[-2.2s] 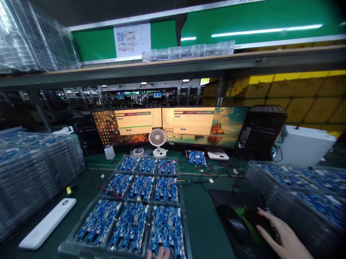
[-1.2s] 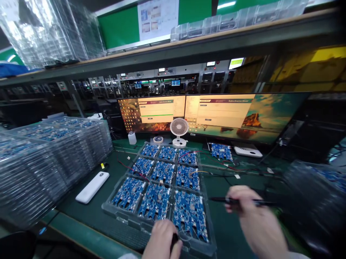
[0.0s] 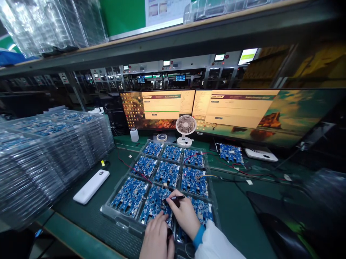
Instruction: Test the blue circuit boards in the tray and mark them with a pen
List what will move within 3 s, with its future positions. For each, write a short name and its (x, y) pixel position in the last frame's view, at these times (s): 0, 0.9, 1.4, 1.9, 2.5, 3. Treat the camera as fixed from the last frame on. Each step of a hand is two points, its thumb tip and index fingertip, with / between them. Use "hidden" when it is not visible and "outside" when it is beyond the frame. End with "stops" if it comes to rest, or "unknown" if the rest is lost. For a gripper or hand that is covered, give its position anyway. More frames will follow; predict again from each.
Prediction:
black marker pen: (175, 199) (189, 205) (196, 229) (256, 219) (251, 220) (248, 220)
left hand: (165, 235)/(170, 221) (165, 214)/(168, 214) (187, 251)/(186, 252) (160, 197)/(161, 202) (156, 193)/(155, 192) (152, 183)/(151, 181)
right hand: (168, 197)/(169, 201) (183, 201)/(183, 205) (190, 242)/(187, 237) (250, 215)/(248, 215) stops

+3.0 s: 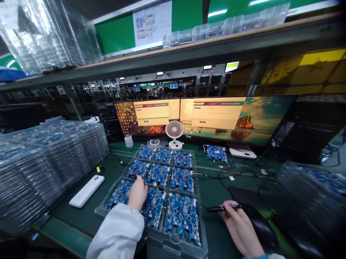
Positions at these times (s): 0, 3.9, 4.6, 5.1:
black marker pen: (224, 209) (308, 237) (311, 238) (302, 231)
left hand: (144, 185)/(143, 182) (177, 201)/(178, 189) (186, 176)/(183, 175) (185, 207)/(188, 196)
right hand: (225, 203)/(226, 203) (289, 229)/(288, 220) (292, 231)/(289, 220) (292, 231)/(281, 218)

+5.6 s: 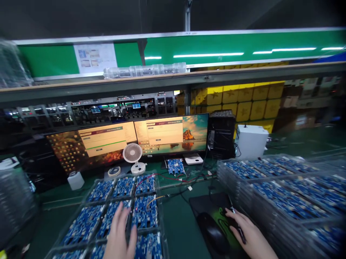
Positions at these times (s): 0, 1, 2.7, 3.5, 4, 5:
black marker pen: (237, 222) (236, 221) (175, 251) outside outside outside
clear tray of blue circuit boards: (111, 232) (111, 232) (111, 232) (86, 258) outside (77, 258)
red and black test cable: (23, 252) (23, 252) outside outside (49, 248) (86, 222)
right hand: (232, 224)/(225, 214) (231, 226)/(226, 217) outside outside outside outside

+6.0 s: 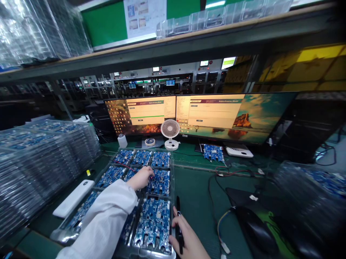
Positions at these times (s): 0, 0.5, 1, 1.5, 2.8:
left hand: (147, 179)/(155, 178) (143, 178)/(147, 179) (148, 175)/(153, 176) (149, 168)/(152, 167) (150, 167)/(151, 170)

